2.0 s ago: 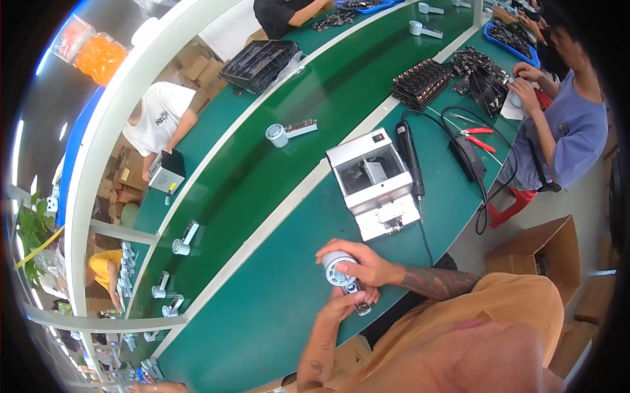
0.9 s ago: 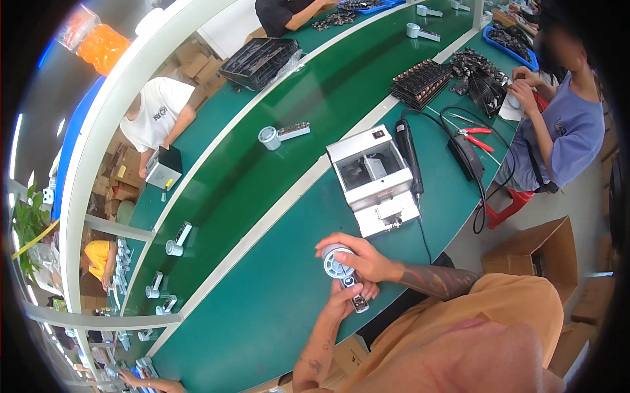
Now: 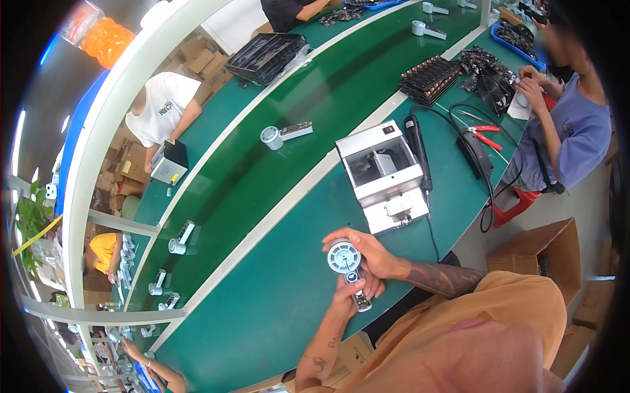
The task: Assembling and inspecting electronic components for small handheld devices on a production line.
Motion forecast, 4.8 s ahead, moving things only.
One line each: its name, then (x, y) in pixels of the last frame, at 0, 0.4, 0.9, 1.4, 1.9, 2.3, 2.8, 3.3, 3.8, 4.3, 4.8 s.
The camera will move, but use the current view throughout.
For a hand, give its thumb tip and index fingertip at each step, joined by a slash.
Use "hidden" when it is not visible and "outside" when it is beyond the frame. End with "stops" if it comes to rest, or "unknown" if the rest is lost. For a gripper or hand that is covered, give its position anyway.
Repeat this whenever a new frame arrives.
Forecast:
light blue handheld fan: (350, 272) (351, 273) (286, 257) (225, 219) stops
light blue handheld fan: (285, 134) (285, 134) (285, 134) (285, 134) (285, 134) (298, 140) (360, 269) (373, 268) stops
left hand: (360, 281)/(369, 268) (360, 281)/(369, 268) (292, 246)/(293, 242) (220, 207)/(214, 224) (283, 144)/(279, 127) (267, 157)/(260, 145) (359, 281)/(361, 258) (379, 276)/(375, 256) (376, 277)/(373, 262) stops
right hand: (353, 235)/(327, 240) (353, 234)/(327, 240) (354, 251)/(330, 226) (347, 252)/(324, 251) (335, 283)/(323, 285) (333, 282)/(322, 287) (391, 283)/(382, 270) (400, 270)/(394, 255) (398, 271)/(391, 258) (395, 270)/(387, 257) (400, 265)/(395, 252)

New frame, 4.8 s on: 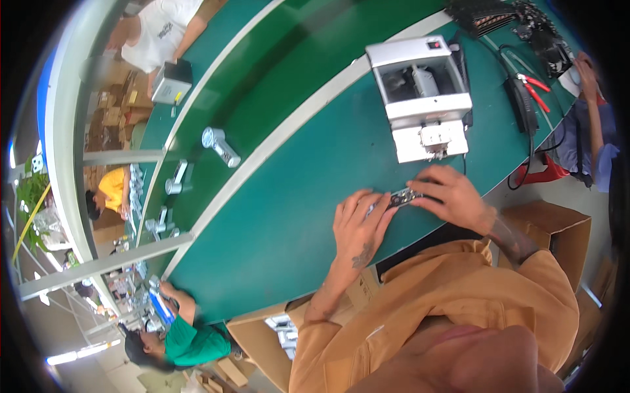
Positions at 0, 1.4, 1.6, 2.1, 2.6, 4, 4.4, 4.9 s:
light blue handheld fan: (388, 202) (413, 180) (417, 179) (419, 171) (415, 167) (412, 156) (412, 154) (413, 147)
black electric screwdriver: (462, 79) (484, 88) (501, 108) (508, 111) (493, 103) (501, 109) (500, 120) (481, 90)
left hand: (391, 211)/(388, 195) (415, 185)/(421, 168) (418, 184)/(425, 167) (420, 180)/(426, 164) (414, 181)/(422, 162) (413, 166)/(419, 149) (414, 165)/(419, 147) (416, 158)/(419, 140)
right hand: (420, 205)/(417, 189) (446, 88)/(449, 63) (465, 105)/(463, 79) (484, 101)/(480, 73) (464, 101)/(463, 86) (478, 100)/(474, 76) (473, 107)/(471, 88) (477, 69)/(468, 85)

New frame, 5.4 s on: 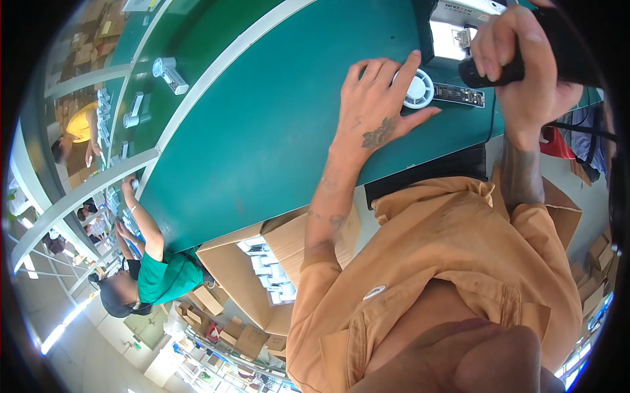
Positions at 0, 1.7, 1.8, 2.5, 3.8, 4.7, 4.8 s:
light blue handheld fan: (438, 92) (439, 81) (442, 81) (431, 71) (425, 65) (431, 58) (431, 58)
black electric screwdriver: (537, 54) hidden (518, 24) (484, 21) (474, 30) (549, 47) (554, 50)
left hand: (434, 108)/(422, 59) (427, 91)/(416, 47) (426, 92)/(416, 47) (422, 82)/(409, 41) (418, 79)/(403, 35) (428, 72)/(409, 27) (427, 70)/(409, 30)

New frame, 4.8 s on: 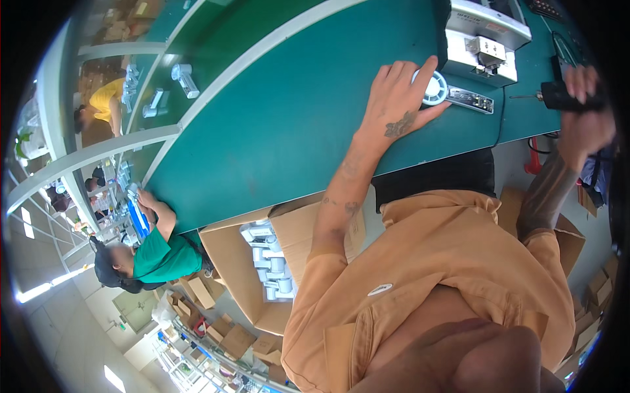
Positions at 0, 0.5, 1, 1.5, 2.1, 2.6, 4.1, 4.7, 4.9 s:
light blue handheld fan: (452, 94) (451, 87) (441, 91) (434, 93) (437, 99) (440, 104) (440, 97) stops
black electric screwdriver: (576, 96) (512, 19) (501, 15) (494, 9) (498, 11) (502, 11) stops
left hand: (446, 106)/(434, 63) (444, 94)/(430, 59) (432, 92)/(422, 65) (425, 91)/(415, 66) (429, 95)/(425, 69) stops

